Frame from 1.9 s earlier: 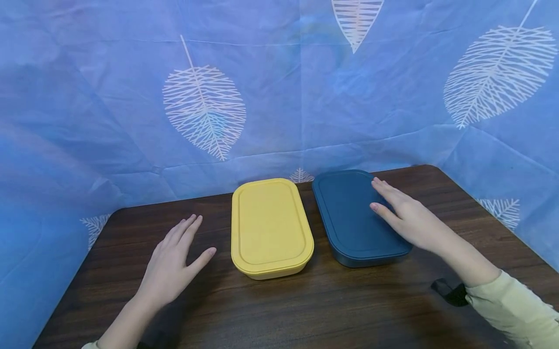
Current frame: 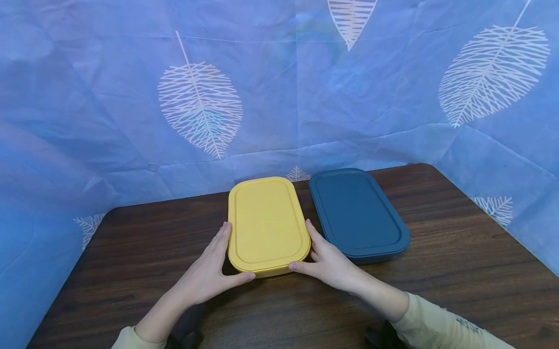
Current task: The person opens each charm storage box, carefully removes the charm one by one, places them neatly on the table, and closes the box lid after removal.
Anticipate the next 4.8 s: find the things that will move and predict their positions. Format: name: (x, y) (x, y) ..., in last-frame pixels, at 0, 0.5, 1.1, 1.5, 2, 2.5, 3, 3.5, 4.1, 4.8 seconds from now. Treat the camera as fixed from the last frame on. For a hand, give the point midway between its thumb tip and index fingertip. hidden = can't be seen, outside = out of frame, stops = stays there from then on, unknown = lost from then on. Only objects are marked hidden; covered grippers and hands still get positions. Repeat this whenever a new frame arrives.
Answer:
yellow box lid: (267, 223) (267, 223) (264, 219) (258, 219) (236, 220) (217, 222) (202, 222) (190, 229) (180, 237) (158, 246)
right hand: (305, 239) (304, 239) (302, 237) (296, 238) (285, 224) (258, 227) (233, 232) (214, 238) (193, 242) (176, 257)

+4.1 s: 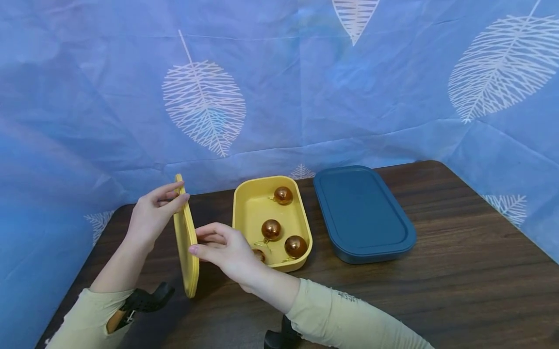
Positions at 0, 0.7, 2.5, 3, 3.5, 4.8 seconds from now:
yellow box lid: (185, 236) (164, 244) (130, 254) stops
left hand: (191, 187) (163, 194) unknown
right hand: (197, 241) (181, 255) (162, 264) (161, 264) (162, 259) (301, 208)

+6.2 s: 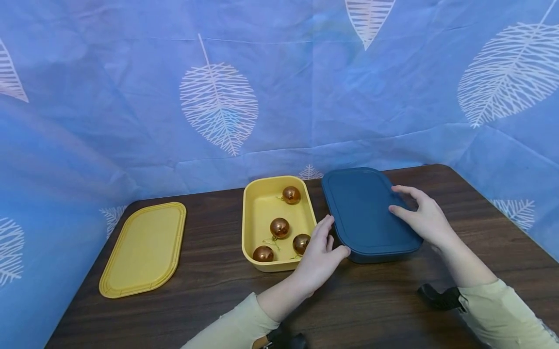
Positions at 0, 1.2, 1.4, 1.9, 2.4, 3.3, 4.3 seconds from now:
dark blue box lid: (370, 210) (371, 210) (371, 210) (370, 210) (370, 205) (358, 195) (323, 192)
left hand: (347, 229) (352, 231) (353, 231) (353, 231) (352, 229) (333, 224) (296, 225)
right hand: (397, 195) (404, 197) (405, 197) (405, 196) (408, 189) (401, 185) (367, 191)

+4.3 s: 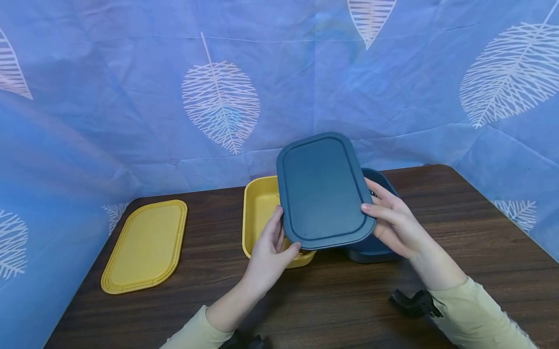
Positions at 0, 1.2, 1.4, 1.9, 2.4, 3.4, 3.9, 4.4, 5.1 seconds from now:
dark blue box lid: (324, 191) (272, 203) (260, 213) (236, 222) (221, 233) (205, 217) (202, 229) (201, 234) (208, 237)
left hand: (296, 223) (257, 169) (249, 163) (237, 159) (227, 173) (190, 174) (178, 186) (176, 202) (185, 211)
right hand: (367, 191) (302, 193) (286, 198) (252, 208) (231, 217) (224, 250) (218, 274) (218, 281) (220, 282)

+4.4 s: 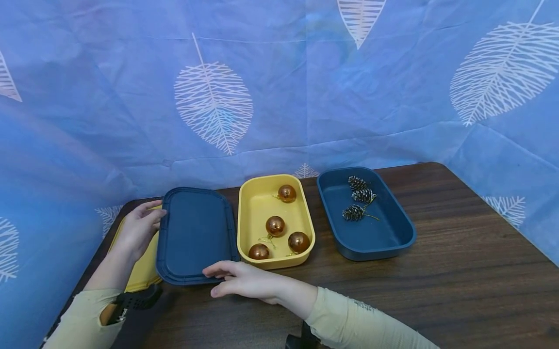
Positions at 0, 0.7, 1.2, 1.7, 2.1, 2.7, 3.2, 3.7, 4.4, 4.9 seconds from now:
dark blue box lid: (195, 236) (202, 238) (204, 240) (205, 241) (203, 240) (206, 234) stops
left hand: (170, 204) (179, 213) (183, 217) (187, 222) unknown
right hand: (213, 282) (215, 283) (214, 285) (214, 285) (214, 285) (213, 283) (218, 288) (248, 247) (259, 246) (259, 249)

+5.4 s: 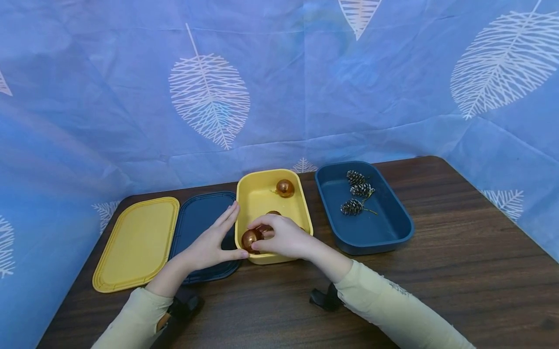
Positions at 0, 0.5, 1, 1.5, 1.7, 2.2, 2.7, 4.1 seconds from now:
copper ball ornament: (252, 240) (259, 237) (256, 272) (251, 285) (250, 286) (249, 285) (248, 285) (237, 276)
right hand: (256, 237) (266, 235) (261, 270) (257, 284) (255, 283) (254, 283) (250, 282) (271, 237)

